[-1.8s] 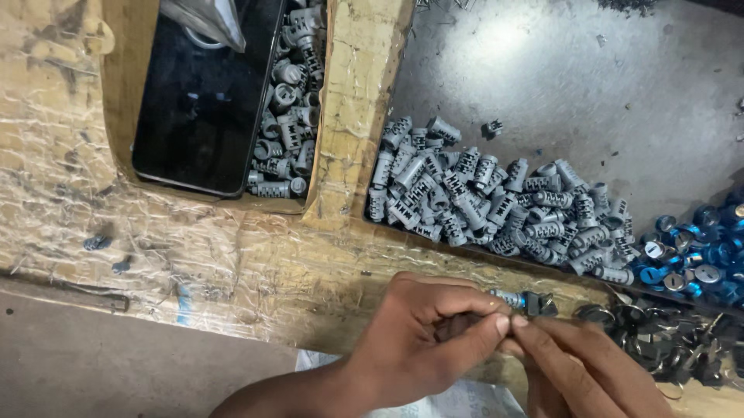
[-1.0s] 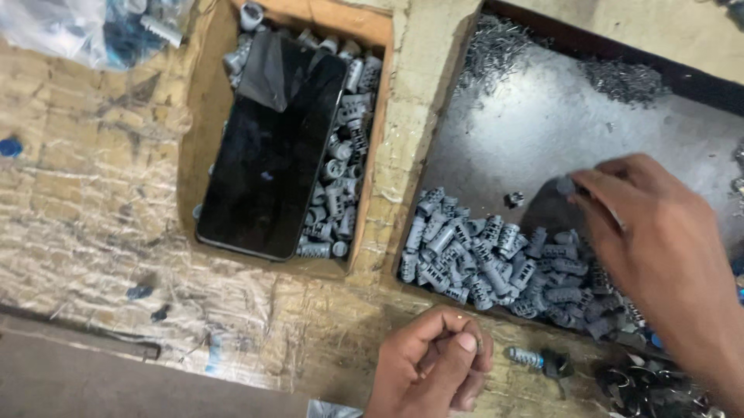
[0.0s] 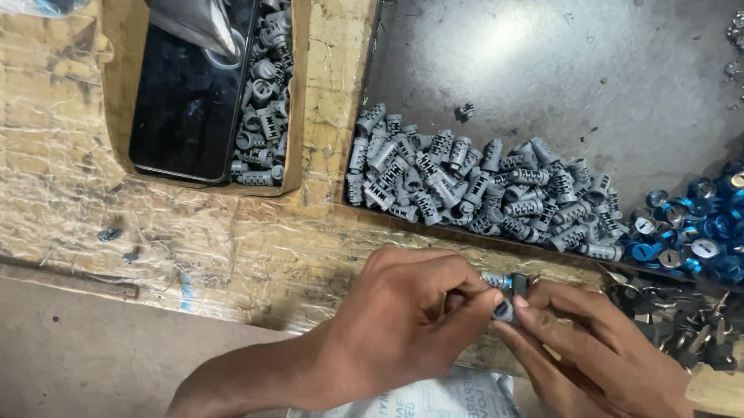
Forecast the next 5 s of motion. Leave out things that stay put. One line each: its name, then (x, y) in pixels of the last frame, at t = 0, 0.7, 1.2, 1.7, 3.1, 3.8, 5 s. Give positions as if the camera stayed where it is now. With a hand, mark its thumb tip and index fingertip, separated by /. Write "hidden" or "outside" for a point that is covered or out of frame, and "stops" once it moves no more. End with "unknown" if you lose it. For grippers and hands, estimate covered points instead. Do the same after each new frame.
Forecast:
lock cylinder with black keys: (509, 283) (509, 283) (509, 283) (509, 283) (470, 266) (539, 267) (512, 291)
grey lock cylinder: (502, 310) (434, 292) (433, 277) (436, 290) hidden (455, 313) outside
blue lock cap: hidden hidden (608, 142) (544, 253) hidden (463, 317) hidden
left hand: (498, 304)/(477, 307) (427, 286)/(429, 280) (429, 278)/(431, 267) (425, 287)/(426, 276) (410, 291)/(412, 289) (466, 322)/(467, 309) (488, 314)/(477, 318)
right hand: (505, 328)/(521, 300) (677, 220)/(694, 207) (623, 167)/(627, 147) (555, 267)/(562, 256) (479, 296)/(493, 283) (524, 310)/(546, 291) (488, 319)/(496, 317)

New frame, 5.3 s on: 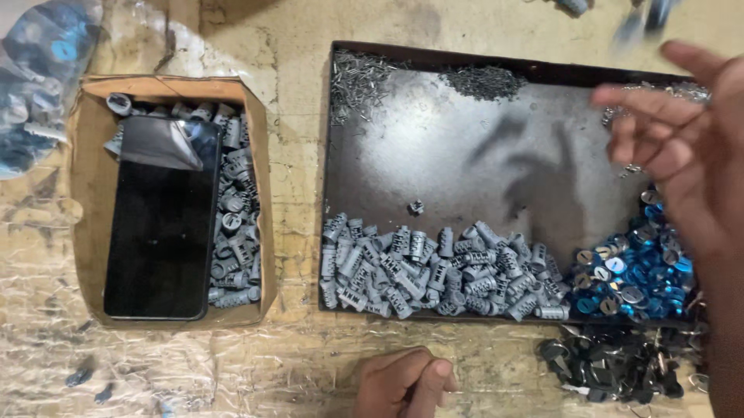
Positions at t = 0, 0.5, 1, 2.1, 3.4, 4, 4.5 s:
left hand: (440, 365)/(440, 387) (455, 366)/(451, 375) (457, 353)/(462, 354) (456, 361)/(455, 368) (484, 382)/(472, 380) (438, 358)/(442, 360) (431, 355)/(432, 357)
right hand: (723, 98)/(671, 84) (480, 150)/(492, 141) (515, 282)/(504, 274) (561, 160)/(561, 149) (510, 364)/(509, 355) (434, 172)/(432, 163) (383, 134)/(392, 129)

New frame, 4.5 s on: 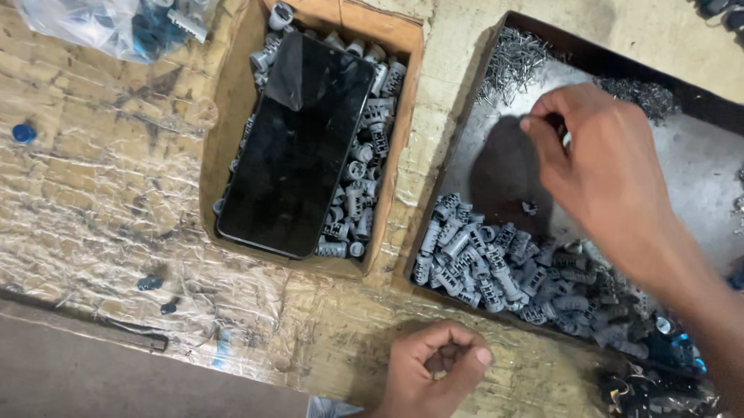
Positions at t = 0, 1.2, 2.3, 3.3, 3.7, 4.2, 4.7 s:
grey lock cylinder: hidden (446, 209) (449, 213) outside outside outside outside
left hand: (483, 355)/(482, 358) outside (449, 348)/(446, 352) outside outside outside outside
right hand: (520, 124)/(530, 122) outside (476, 209)/(477, 184) outside/(553, 408) outside outside outside/(537, 401)

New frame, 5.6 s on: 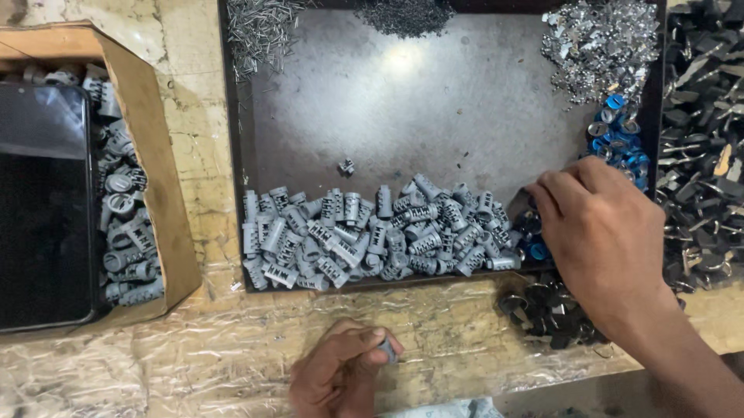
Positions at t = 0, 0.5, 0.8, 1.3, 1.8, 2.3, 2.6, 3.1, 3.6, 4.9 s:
grey lock cylinder: (387, 349) (387, 362) (406, 356) outside (403, 370) (369, 339) (402, 351) (436, 388) hidden (414, 317)
blue lock cap: hidden hidden (485, 289) outside (410, 367) (376, 336) (410, 349) (443, 387) (426, 352) (426, 314)
black keys on a ring: hidden hidden hidden hidden hidden (650, 342) (721, 407) (494, 390) (433, 341) (448, 300)
left hand: (381, 346)/(378, 335) (384, 353)/(383, 351) (404, 348)/(401, 343) outside/(435, 410) (400, 354)/(399, 343) (375, 333)/(370, 322) (406, 351)/(404, 337) (452, 389)/(453, 369) (415, 353)/(424, 335) (437, 342)/(433, 335)
right hand: (536, 193)/(544, 188) (508, 163)/(530, 157) (499, 282)/(493, 273) outside/(444, 412) (570, 367)/(585, 334) (615, 358)/(643, 355) (682, 382)/(691, 374) (490, 373)/(503, 366) (445, 336)/(451, 329) (579, 123)/(581, 110)

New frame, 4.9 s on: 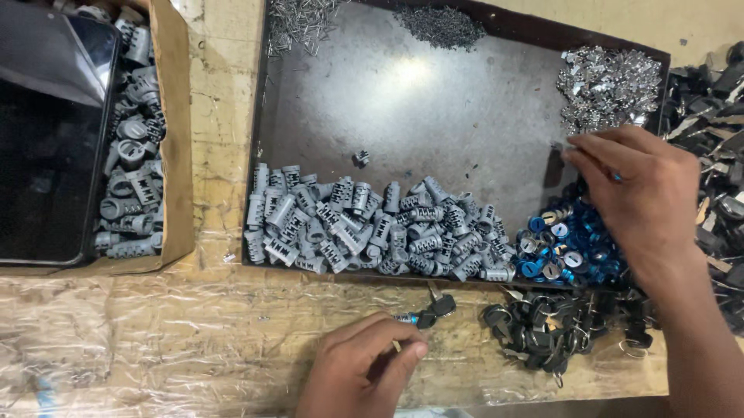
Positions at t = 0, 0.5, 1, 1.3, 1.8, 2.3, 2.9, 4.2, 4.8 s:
left hand: (417, 350)/(413, 343) (435, 366)/(451, 362) (391, 316)/(385, 311) (390, 318)/(390, 321) (388, 311)/(390, 317) (453, 364)/(457, 375) (461, 372)/(453, 368) (415, 331)/(405, 334) (404, 330)/(415, 326)
right hand: (578, 161)/(581, 149) (492, 375)/(458, 358) (520, 89)/(514, 74) (492, 67)/(482, 56) (505, 169)/(503, 166) (493, 373)/(490, 364) (477, 367)/(478, 354) (374, 49)/(378, 41) (439, 345)/(450, 352)

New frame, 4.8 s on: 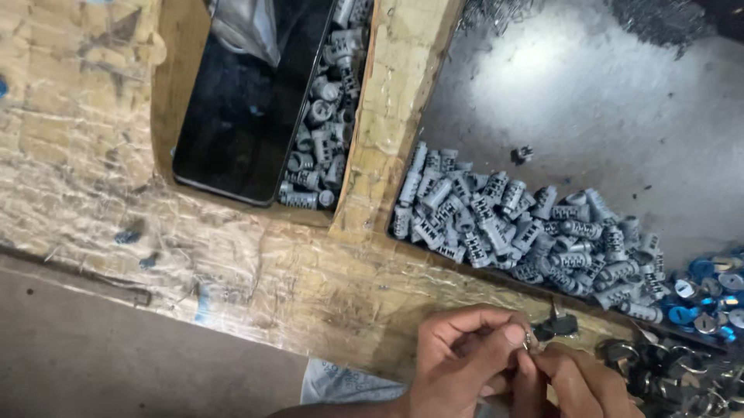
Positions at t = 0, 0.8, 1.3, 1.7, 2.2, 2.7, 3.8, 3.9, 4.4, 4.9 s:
grey lock cylinder: hidden hidden (657, 175) (580, 351) (557, 344) (543, 392) (489, 337) (502, 347) outside (453, 381)
blue lock cap: hidden hidden hidden hidden hidden hidden (701, 208) (689, 262) outside (458, 376)
left hand: (510, 336)/(522, 335) (522, 355)/(533, 359) (488, 322)/(490, 327) (550, 330)/(560, 349) (548, 345)/(545, 357) outside/(543, 390) (481, 333)/(487, 324) (492, 343)/(501, 338) outside (466, 391)/(469, 367)
right hand: (529, 357)/(540, 367) (539, 372)/(548, 346) (632, 191)/(649, 164) (584, 351)/(604, 326) (557, 353)/(578, 336) (516, 410)/(543, 391) (697, 234)/(702, 201) (691, 277)/(702, 268) outside (479, 408)/(502, 416)

